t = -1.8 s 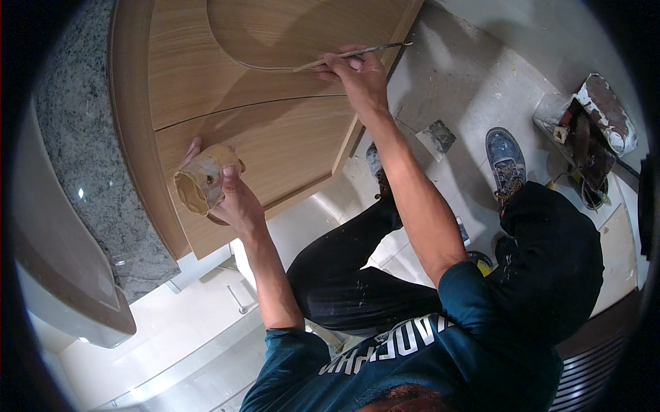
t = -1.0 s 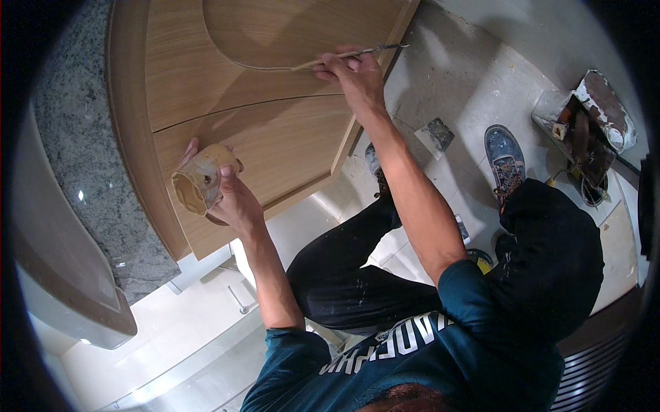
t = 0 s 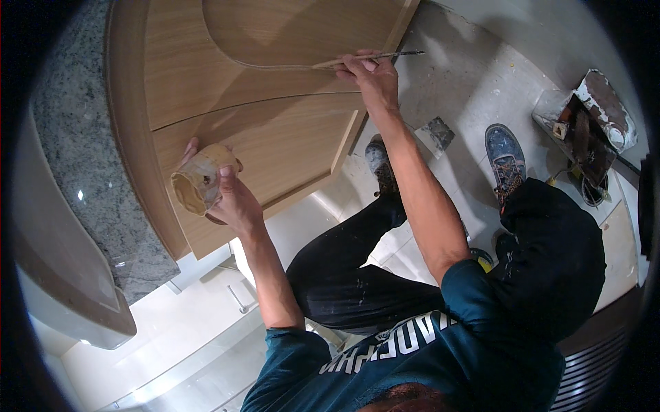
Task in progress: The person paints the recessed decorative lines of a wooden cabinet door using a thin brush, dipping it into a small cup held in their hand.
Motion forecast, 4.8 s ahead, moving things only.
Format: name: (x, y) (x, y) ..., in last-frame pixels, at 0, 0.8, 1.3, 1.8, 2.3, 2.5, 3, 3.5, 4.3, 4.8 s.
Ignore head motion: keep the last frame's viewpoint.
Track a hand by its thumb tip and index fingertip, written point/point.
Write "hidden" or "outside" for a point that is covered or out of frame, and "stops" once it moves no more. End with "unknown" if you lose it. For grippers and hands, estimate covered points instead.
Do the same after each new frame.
thin paintbrush: (368, 57) (380, 99) (368, 104) (372, 103) (388, 77) (377, 71) (365, 70) (369, 70) stops
right hand: (346, 56)/(355, 52) (360, 84)/(368, 86) (349, 89)/(348, 82) (348, 87)/(348, 81) (370, 73)/(367, 65) (360, 70)/(360, 65) (349, 70)/(354, 64) (353, 70)/(357, 64) stops

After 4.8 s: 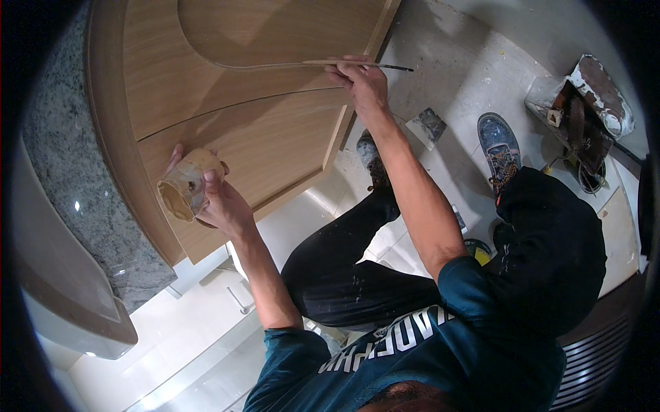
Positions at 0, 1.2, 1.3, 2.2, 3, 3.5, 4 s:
thin paintbrush: (359, 63) (361, 65) (363, 65) (376, 67) (257, 150) (218, 167) (219, 167)
small plastic cup of tan paint: (189, 184) (190, 185) (190, 184) (190, 188) (237, 221) (205, 244) (202, 253)
left hand: (209, 169)/(178, 156) (206, 170)/(179, 156) (206, 170)/(179, 156) (209, 174)/(183, 156) (285, 240)/(228, 154) (237, 265)/(177, 173) (233, 283)/(168, 179)
right hand: (342, 64)/(346, 58) (346, 66)/(350, 60) (348, 65)/(351, 60) (365, 65)/(367, 60) (296, 140)/(285, 127) (289, 86)/(319, 71) (254, 94)/(293, 68)

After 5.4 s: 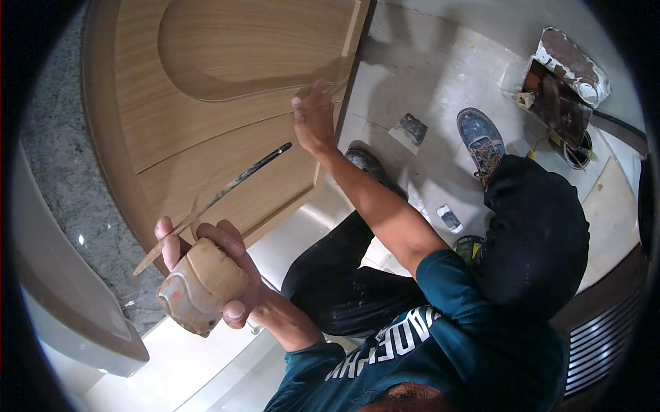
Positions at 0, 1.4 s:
left hand: (235, 311)/(161, 217) (248, 305)/(170, 204)
right hand: (293, 101)/(322, 81) (298, 132)/(310, 105)

